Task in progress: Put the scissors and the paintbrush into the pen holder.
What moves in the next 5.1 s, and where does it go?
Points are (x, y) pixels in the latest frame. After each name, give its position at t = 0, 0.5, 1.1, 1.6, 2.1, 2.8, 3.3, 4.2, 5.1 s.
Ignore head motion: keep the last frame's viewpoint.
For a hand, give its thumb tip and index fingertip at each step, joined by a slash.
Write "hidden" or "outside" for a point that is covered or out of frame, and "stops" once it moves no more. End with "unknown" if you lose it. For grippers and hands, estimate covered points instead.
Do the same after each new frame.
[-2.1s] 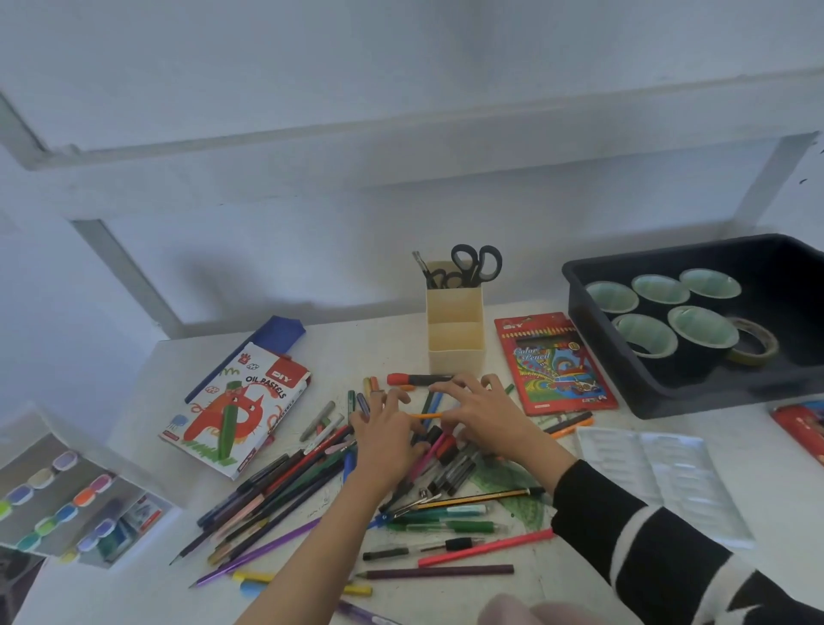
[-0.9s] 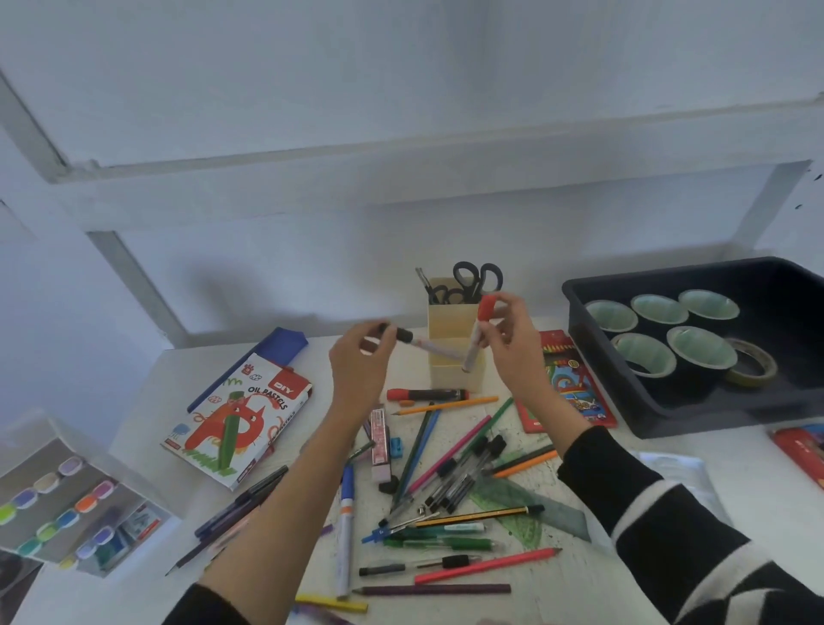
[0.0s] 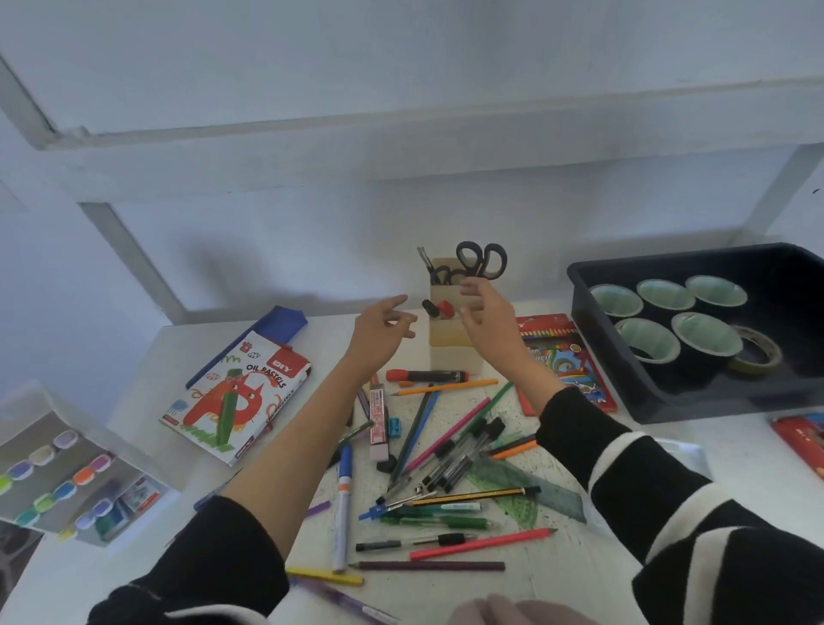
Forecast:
white marker with blue cap: (342, 505) (342, 505) (342, 505) (342, 505) (342, 505) (342, 505) (350, 497) (399, 295) (434, 294)
black marker with red cap: (426, 376) (426, 376) (426, 376) (426, 376) (426, 376) (426, 376) (414, 377) (473, 288) (460, 305)
left hand: (404, 315)/(404, 294) (269, 439)/(285, 428) (221, 543)/(225, 504) (228, 535)/(227, 498) (229, 535)/(226, 497) (228, 528)/(236, 498) (360, 471)/(342, 467) (397, 292)/(393, 288) (401, 333)/(409, 320)
right hand: (463, 307)/(461, 283) (421, 409)/(407, 400) (367, 490)/(353, 494) (364, 499)/(358, 502) (371, 497)/(360, 493) (400, 450)/(384, 446) (417, 378)/(404, 362) (473, 273)/(465, 246) (492, 334)/(476, 309)

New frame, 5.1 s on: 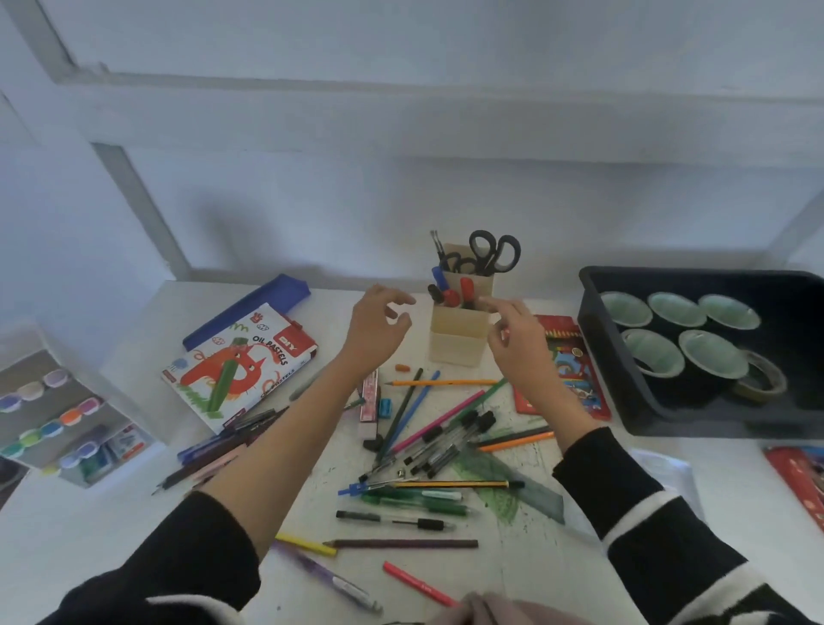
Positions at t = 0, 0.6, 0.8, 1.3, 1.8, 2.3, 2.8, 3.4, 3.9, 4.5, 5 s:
pink rectangular lead case: (369, 399) (369, 399) (369, 399) (369, 399) (375, 400) (469, 275) (481, 292) stops
clear pen with black cap: hidden hidden hidden hidden hidden hidden hidden (387, 458) (386, 413) (430, 316) (429, 323)
clear pen with black cap: hidden (439, 434) (439, 434) (439, 434) (439, 434) (439, 434) (439, 434) (433, 440) (458, 386) (453, 311) (439, 325)
left hand: (404, 315)/(413, 302) (319, 451)/(330, 432) (319, 466)/(330, 444) (328, 466)/(338, 431) (375, 411)/(384, 394) (460, 265)/(465, 276) (450, 323)/(458, 311) (393, 464)/(390, 461) (386, 404)/(390, 402) (430, 320)/(429, 313) (417, 444)/(407, 438)
right hand: (496, 327)/(482, 300) (489, 441)/(478, 417) (490, 440)/(479, 416) (489, 441)/(479, 418) (503, 424)/(493, 409) (513, 423)/(498, 414) (511, 425)/(498, 416) (443, 447)/(440, 432) (455, 387)/(453, 375) (463, 304)/(458, 295) (446, 442)/(442, 442)

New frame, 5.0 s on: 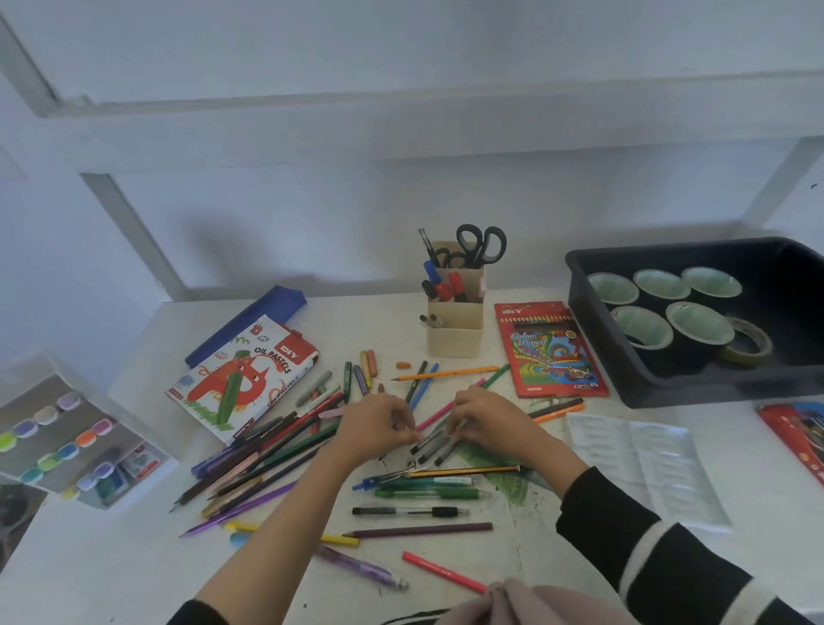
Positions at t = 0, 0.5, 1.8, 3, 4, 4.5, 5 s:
clear pen with black cap: (422, 438) (412, 411) (416, 314) stops
clear pen with black cap: (439, 443) (439, 443) (426, 319) stops
clear pen with black cap: (448, 451) (448, 451) (448, 451) (469, 357) (440, 314) stops
clear pen with black grip: (407, 512) (407, 512) (407, 512) (386, 423) (427, 312) stops
left hand: (424, 436)/(414, 431) (411, 411)/(407, 414) (376, 373)/(384, 359) (341, 401)/(353, 390) (409, 319)/(415, 304) (303, 415)/(319, 405) (326, 448)/(344, 438)
right hand: (452, 431)/(449, 432) (451, 428)/(440, 426) (468, 423)/(458, 420) (464, 351)/(456, 322) (462, 330)/(448, 300) (464, 444)/(450, 423) (478, 441)/(467, 430)

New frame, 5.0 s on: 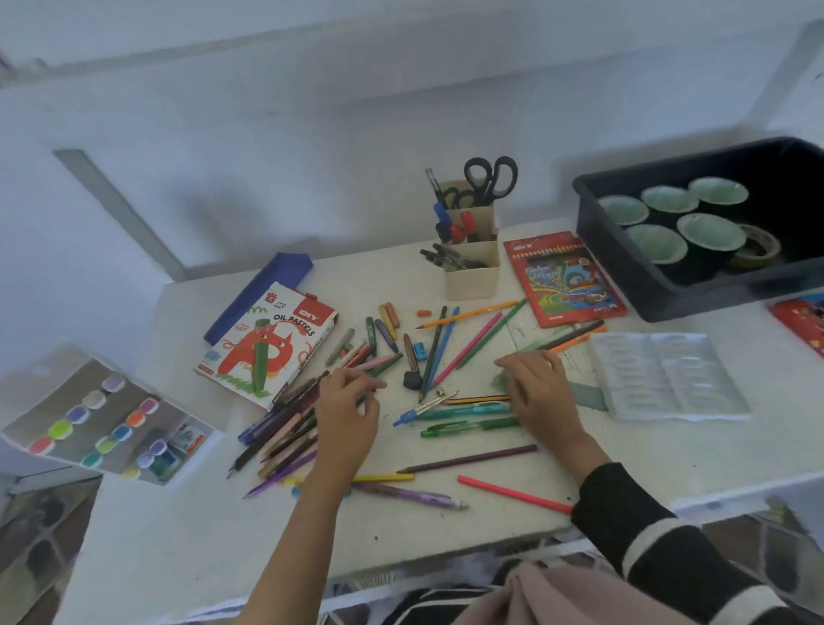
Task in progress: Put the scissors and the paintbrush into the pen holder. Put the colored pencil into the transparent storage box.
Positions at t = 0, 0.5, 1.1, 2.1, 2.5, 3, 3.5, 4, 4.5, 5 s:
transparent slotted plastic tray: (667, 375) (654, 373) (645, 369) (293, 564) (235, 551) (256, 523) (241, 548) (254, 528) stops
bright red colored pencil: (518, 495) (547, 520) (533, 407) (518, 411) stops
dark brown colored pencil: (469, 459) (445, 465) (439, 423) (449, 418) (449, 418) hidden hidden hidden hidden hidden
light blue oil pastel: (327, 491) (327, 491) (327, 491) (327, 491) (327, 491) (338, 467) (249, 487) (262, 479) (265, 455) (265, 455)
left hand: (366, 398)/(382, 386) (550, 541)/(536, 498) (526, 410)/(520, 403) outside/(225, 599) (132, 612)/(154, 570) (151, 563)/(192, 516) (208, 590)/(155, 524) (209, 601)/(154, 521) (209, 571)/(155, 506) (194, 619)/(146, 524)
right hand: (513, 370)/(500, 363) (671, 393)/(666, 374) (670, 418)/(668, 410) (384, 580)/(342, 541) (351, 504)/(325, 486) (374, 463)/(351, 456) (247, 463)/(227, 455) (234, 482)/(216, 467) (279, 425)/(279, 425) (294, 433)/(295, 434)

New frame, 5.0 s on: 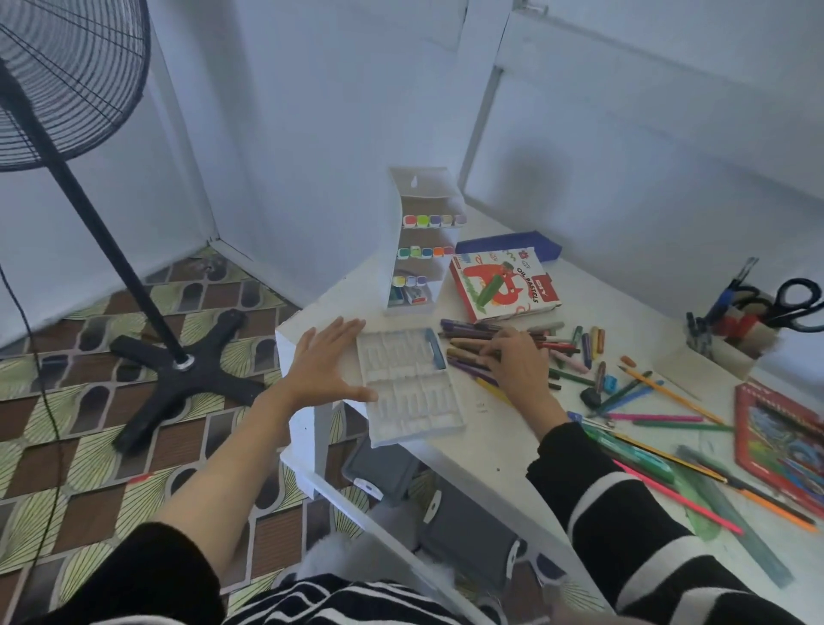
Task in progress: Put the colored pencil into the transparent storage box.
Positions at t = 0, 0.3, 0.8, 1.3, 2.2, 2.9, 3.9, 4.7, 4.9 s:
ochre brown oil pastel: (471, 344) (468, 341) (432, 350) stops
peach oil pastel: hidden hidden hidden hidden hidden (467, 344) (430, 344) (437, 349) (437, 349)
left hand: (380, 394)/(365, 319) (381, 394)/(365, 319) (381, 394)/(365, 318) (381, 394)/(366, 318) (385, 389)/(368, 319) (404, 396)/(380, 325) stops
right hand: (482, 352)/(480, 353) (484, 344)/(482, 344) (438, 329)/(431, 320) (428, 343)/(435, 332) (467, 346)/(469, 343) (487, 360)/(487, 354) (424, 353)/(428, 356) (459, 326)/(466, 323) (454, 321)/(458, 314)

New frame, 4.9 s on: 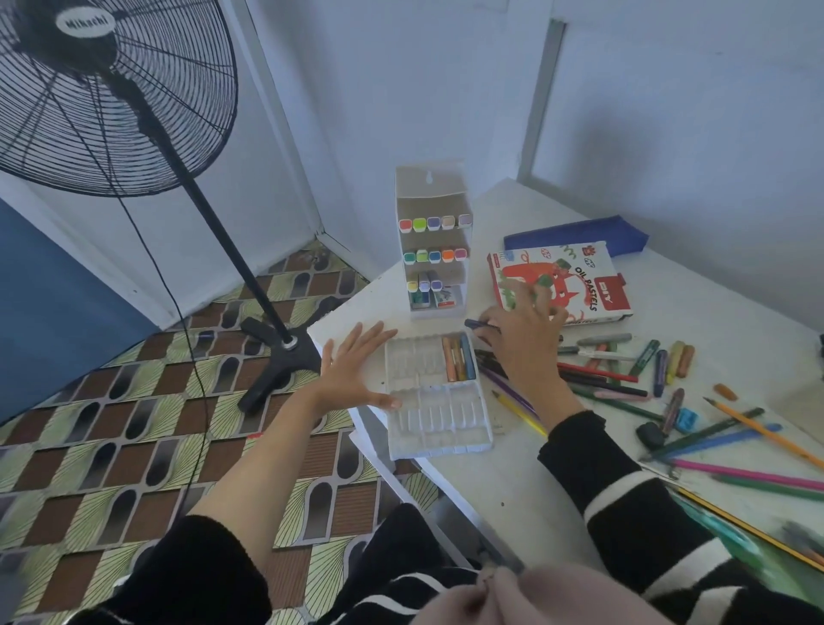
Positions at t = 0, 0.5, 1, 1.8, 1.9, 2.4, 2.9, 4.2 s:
dark blue oil pastel: (479, 323) (439, 357) stops
dark purple oil pastel: hidden hidden hidden (449, 340) (435, 355) (432, 358) (440, 358) (440, 358)
dark green oil pastel: hidden hidden hidden (547, 352) (547, 352) (547, 352) (543, 352) (423, 355)
right hand: (480, 328)/(487, 321) (458, 389)/(438, 362) (473, 400)/(448, 373) (446, 329)/(451, 332) (433, 338)/(437, 343) (427, 341)/(440, 339) (550, 335)/(551, 334) (416, 368)/(427, 380)

